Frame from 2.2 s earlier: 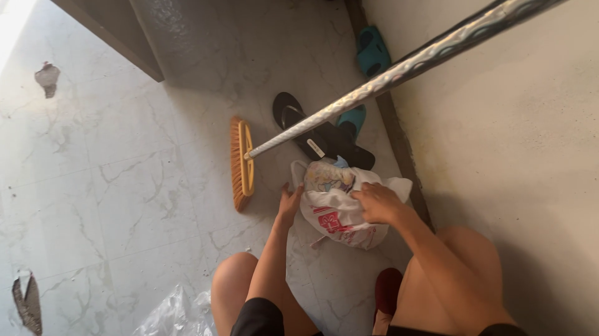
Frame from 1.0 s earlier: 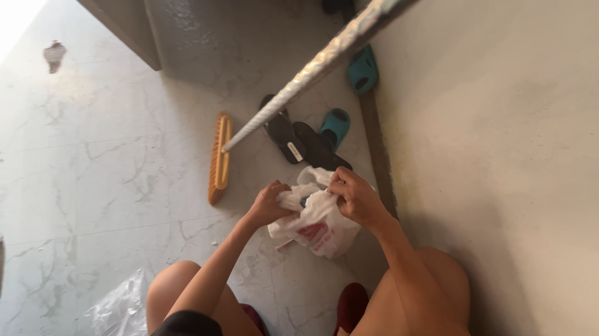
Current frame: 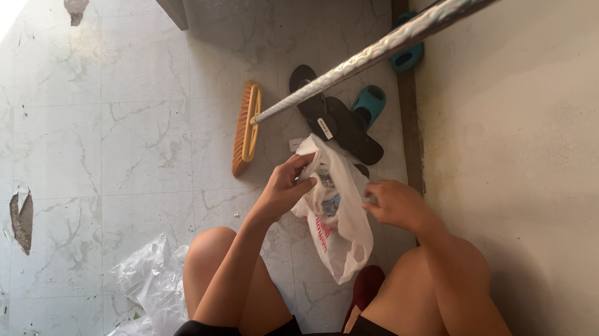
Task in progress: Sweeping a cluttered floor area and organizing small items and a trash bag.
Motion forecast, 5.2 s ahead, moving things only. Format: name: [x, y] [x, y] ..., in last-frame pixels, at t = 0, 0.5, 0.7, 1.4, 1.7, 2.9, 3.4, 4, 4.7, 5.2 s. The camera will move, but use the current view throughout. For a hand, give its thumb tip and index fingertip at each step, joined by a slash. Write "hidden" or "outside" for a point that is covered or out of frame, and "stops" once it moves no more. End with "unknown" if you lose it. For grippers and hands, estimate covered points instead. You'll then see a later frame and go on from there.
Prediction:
white plastic trash bag with red print: [335, 207] [341, 200] [344, 193] [326, 198] [321, 186] [326, 186] [326, 192] [338, 192] stops
black flip-flop: [354, 132] [354, 132] [354, 132] [354, 132] [354, 132] [354, 132] [354, 132] [343, 132] [446, 197] [437, 218]
left hand: [315, 182]/[320, 158] [302, 178]/[307, 146] [307, 176]/[314, 154] [328, 171]/[316, 164] [325, 181]/[327, 177] [329, 192]/[330, 188] [283, 204]/[279, 207] [320, 165]/[317, 148] [438, 193]/[442, 181] [425, 217]/[444, 210]
right hand: [366, 209]/[372, 198] [389, 217]/[396, 204] [407, 202]/[403, 194] [335, 186]/[325, 183] [331, 187]/[322, 183] [331, 186]/[330, 175] [366, 161]/[375, 171] [345, 142]/[369, 116] [405, 206]/[422, 207] [416, 216]/[434, 219]

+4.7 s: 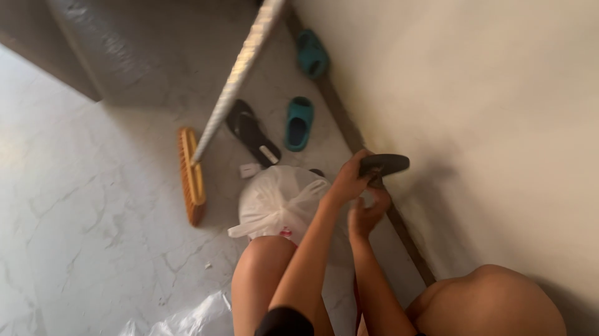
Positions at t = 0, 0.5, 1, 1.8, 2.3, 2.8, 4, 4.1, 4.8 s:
black flip-flop: [382, 168] [394, 189] [506, 275] outside outside outside outside outside outside
black flip-flop: [253, 133] [253, 133] [253, 133] [253, 133] [253, 133] [253, 133] outside outside outside
left hand: [375, 168]/[375, 156] [376, 195]/[389, 183] [472, 267]/[480, 247] outside outside [478, 261]/[457, 232] outside outside outside
right hand: [355, 192]/[370, 187] [371, 198]/[388, 195] [459, 266]/[468, 265] outside outside outside outside outside outside

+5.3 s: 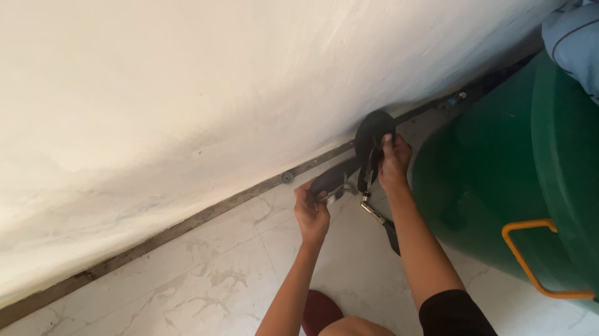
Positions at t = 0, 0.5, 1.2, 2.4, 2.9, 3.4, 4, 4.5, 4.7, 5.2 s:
black flip-flop: [373, 145] [366, 149] [228, 306] stops
black flip-flop: [335, 181] [331, 163] [215, 310] stops
teal slide sandal: outside outside outside outside outside outside [228, 291] [233, 291] [226, 292] [214, 298]
teal slide sandal: outside outside outside outside outside [37, 335] [198, 298] [220, 287] stops
left hand: [320, 198]/[316, 180] [325, 179]/[307, 158] [133, 276]/[124, 254] outside outside [65, 330]/[73, 311] [194, 301]/[205, 301] [222, 290]/[230, 288] [226, 291]/[232, 290] [147, 310]/[144, 306]
right hand: [388, 134]/[381, 133] [379, 134]/[379, 132] [118, 290]/[88, 312] [97, 307]/[77, 298] [103, 308]/[75, 302] outside/[111, 305] [238, 283]/[236, 278] [239, 285]/[238, 282] [232, 287]/[231, 285] [158, 312]/[158, 312]

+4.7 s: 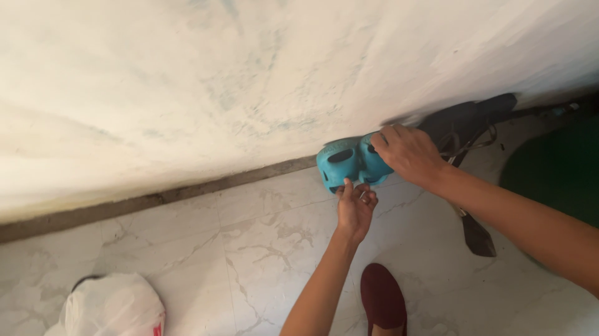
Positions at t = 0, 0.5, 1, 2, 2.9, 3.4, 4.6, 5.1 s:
white plastic trash bag with red print: [110, 307] [110, 307] [110, 307] [248, 222] [177, 290] stops
teal slide sandal: [376, 157] [362, 165] stops
left hand: [346, 179]/[350, 183] [164, 222]/[154, 215] outside [195, 266]/[177, 246] unknown
right hand: [385, 147]/[384, 140] [203, 212]/[204, 210] outside [246, 234]/[243, 225] unknown

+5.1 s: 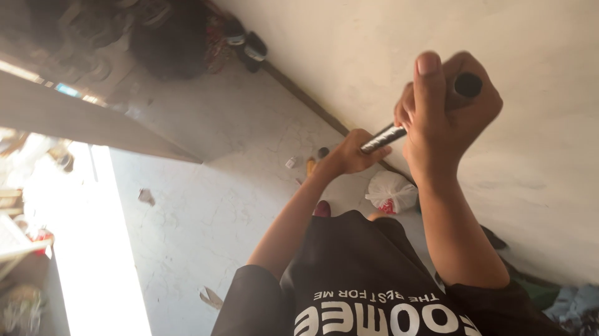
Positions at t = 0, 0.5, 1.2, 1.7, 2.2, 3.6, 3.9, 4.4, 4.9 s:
orange broom with metal handle: [365, 148] [291, 162] [308, 153] [318, 155] [391, 172] [252, 155] [201, 147] [180, 139] [318, 121]
left hand: [389, 151]/[369, 157] [297, 172]/[289, 177] [322, 159]/[311, 166] [328, 161]/[322, 163] [403, 176]/[397, 172] [249, 162]/[245, 162] [182, 148]/[181, 150] [149, 136]/[151, 140] [305, 111]/[306, 108]
right hand: [427, 56]/[430, 107] [287, 125]/[310, 153] [304, 118]/[327, 144] [328, 112]/[345, 140] [425, 155]/[425, 179] [210, 126]/[225, 142] [61, 88]/[91, 108] outside [250, 67]/[257, 93]

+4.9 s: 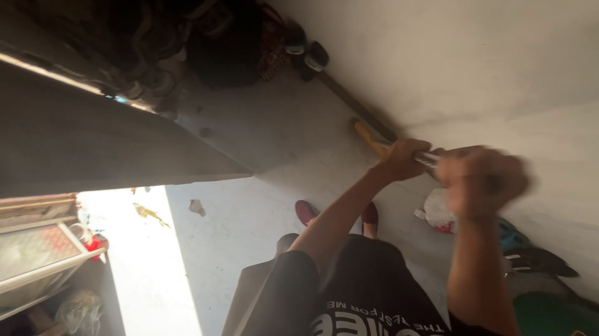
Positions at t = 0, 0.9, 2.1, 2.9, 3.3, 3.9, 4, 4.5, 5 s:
orange broom with metal handle: [419, 157] [421, 137] [254, 6] outside outside outside outside outside outside
left hand: [430, 158]/[431, 154] [418, 130]/[409, 137] [268, 15]/[272, 24] outside/[187, 1] outside outside outside outside outside
right hand: [471, 159]/[466, 183] [548, 66]/[549, 98] outside outside outside outside outside outside outside

